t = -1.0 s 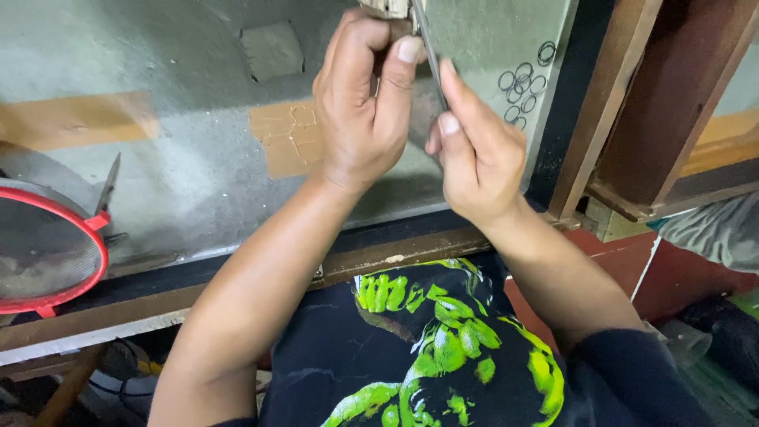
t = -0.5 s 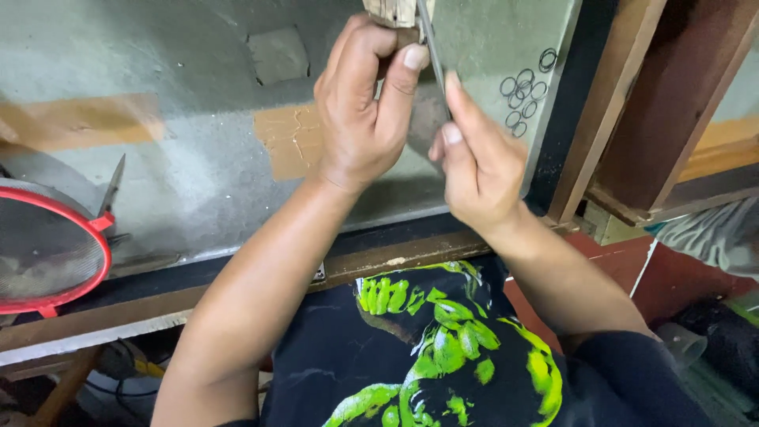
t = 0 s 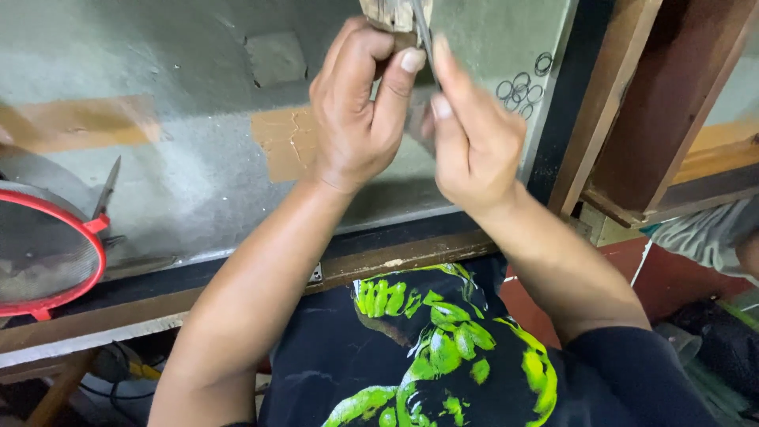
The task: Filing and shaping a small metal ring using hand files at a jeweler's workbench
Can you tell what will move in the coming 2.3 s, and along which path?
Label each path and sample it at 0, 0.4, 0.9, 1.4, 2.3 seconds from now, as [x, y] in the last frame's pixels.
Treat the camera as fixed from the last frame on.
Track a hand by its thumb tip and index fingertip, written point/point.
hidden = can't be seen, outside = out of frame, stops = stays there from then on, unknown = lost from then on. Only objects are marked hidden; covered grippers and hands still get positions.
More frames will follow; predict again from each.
long steel hand file: [425, 36] [428, 32] [584, 81] [609, 122] [451, 74]
small metal ring: [419, 45] [421, 47] [497, 168] [499, 200] [416, 47]
left hand: [409, 55]/[395, 70] [408, 55]/[399, 69] [481, 173]/[487, 172] [492, 214]/[493, 185] [416, 61]/[422, 90]
right hand: [440, 104]/[445, 64] [448, 77]/[448, 23] [523, 158]/[508, 144] [518, 195]/[517, 188] [476, 148]/[481, 113]

